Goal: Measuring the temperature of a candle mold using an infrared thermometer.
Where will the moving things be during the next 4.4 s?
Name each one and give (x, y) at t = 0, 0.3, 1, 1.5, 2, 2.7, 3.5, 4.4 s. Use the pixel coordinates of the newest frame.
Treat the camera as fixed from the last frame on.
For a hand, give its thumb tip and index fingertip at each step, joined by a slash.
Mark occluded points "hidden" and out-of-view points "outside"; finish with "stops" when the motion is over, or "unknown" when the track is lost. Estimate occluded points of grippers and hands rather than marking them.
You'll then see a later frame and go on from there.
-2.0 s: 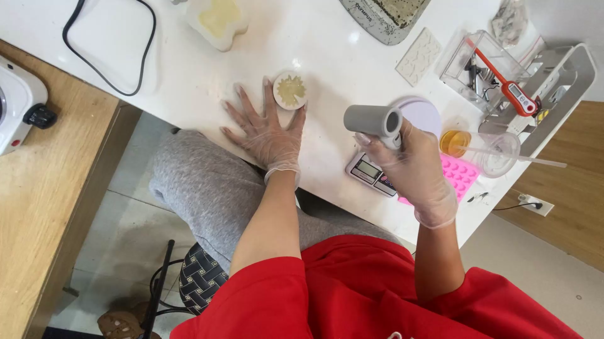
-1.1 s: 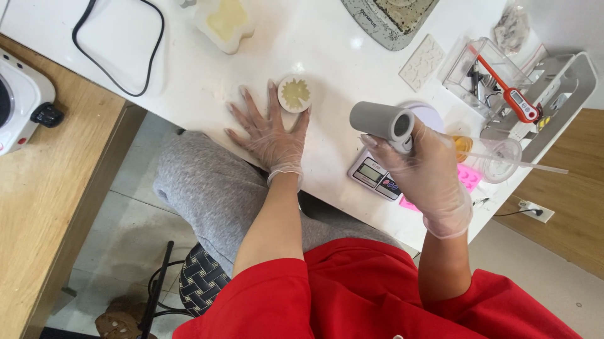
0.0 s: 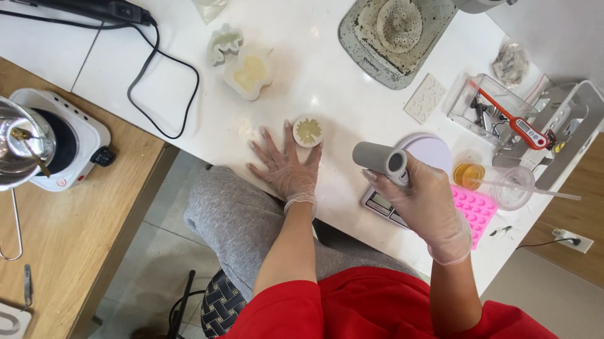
gray handheld infrared thermometer: (382, 161) (386, 158) (383, 160) (397, 149) (386, 153) (377, 157) (381, 149) (362, 137)
right hand: (365, 178)/(385, 171) (368, 175)/(390, 168) (364, 176)/(383, 170) (381, 165)/(398, 160) (370, 167)/(387, 160) (360, 173)/(379, 166) (365, 166)/(380, 160) (368, 133)/(364, 140)

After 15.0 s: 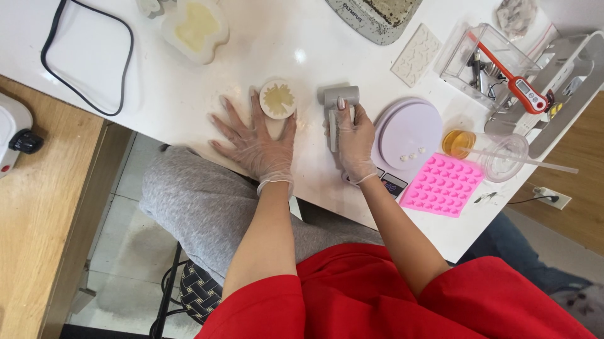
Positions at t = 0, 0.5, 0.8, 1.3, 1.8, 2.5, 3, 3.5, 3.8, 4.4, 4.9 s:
gray handheld infrared thermometer: (338, 103) (338, 103) (338, 103) (338, 104) (342, 108) (352, 149) (347, 159) (358, 147) (363, 145) (362, 141) (371, 126)
right hand: (341, 100)/(342, 103) (338, 100)/(342, 102) (340, 100)/(342, 102) (341, 101)/(340, 104) (346, 104)/(347, 105) (337, 155)/(353, 155) (331, 167)/(352, 171) (340, 159)/(361, 153) (342, 155)/(365, 147) (338, 153)/(362, 145) (348, 147)/(376, 137)

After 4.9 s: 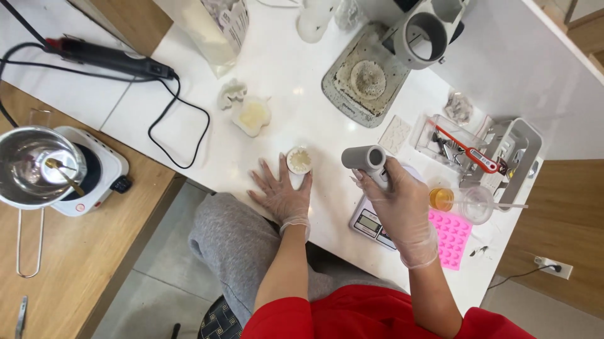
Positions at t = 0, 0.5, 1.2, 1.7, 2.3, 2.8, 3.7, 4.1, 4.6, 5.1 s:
gray handheld infrared thermometer: (365, 160) (370, 146) (368, 144) (361, 148) (356, 158) (351, 176) (355, 159) (355, 165) (351, 159) (342, 162)
left hand: (314, 173)/(282, 156) (301, 205)/(263, 176) (231, 241)/(209, 225) (238, 198)/(222, 178) (289, 174)/(287, 140) (298, 136)/(292, 106) (302, 187)/(279, 157) (304, 191)/(278, 154) (301, 197)/(278, 157) (303, 198)/(281, 156)
right hand: (351, 175)/(369, 168) (365, 164)/(379, 148) (362, 166)/(383, 145) (361, 177)/(375, 159) (349, 184)/(365, 164) (343, 203)/(354, 185) (349, 180)/(362, 165) (350, 187)/(361, 172) (346, 182)/(357, 168) (339, 181)/(349, 167)

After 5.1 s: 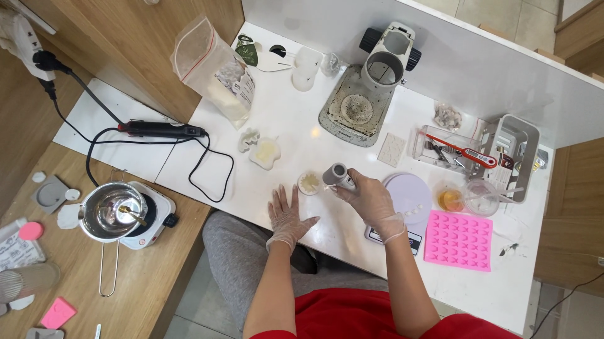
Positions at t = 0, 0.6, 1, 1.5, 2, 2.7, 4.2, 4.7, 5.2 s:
gray handheld infrared thermometer: (337, 176) (336, 178) (339, 177) (337, 179) (335, 176) (329, 169) (360, 222) (366, 224) (358, 210)
small round white candle mold with leaf-shaped wax: (310, 183) (310, 183) (310, 183) (310, 183) (310, 183) (310, 183) (321, 206) (327, 210) (328, 211)
left hand: (319, 218)/(295, 186) (318, 217)/(293, 185) (319, 214)/(295, 182) (319, 215)/(296, 182) (318, 212)/(296, 178) (318, 206)/(298, 177) (323, 225)/(313, 200) (325, 230)/(314, 197) (324, 230)/(318, 200)
right hand: (336, 192)/(344, 180) (335, 194)/(344, 182) (339, 194)/(347, 180) (336, 196)/(344, 182) (334, 193)/(341, 181) (326, 186)/(333, 176) (352, 237)/(364, 226) (355, 236)/(369, 231) (349, 222)/(362, 216)

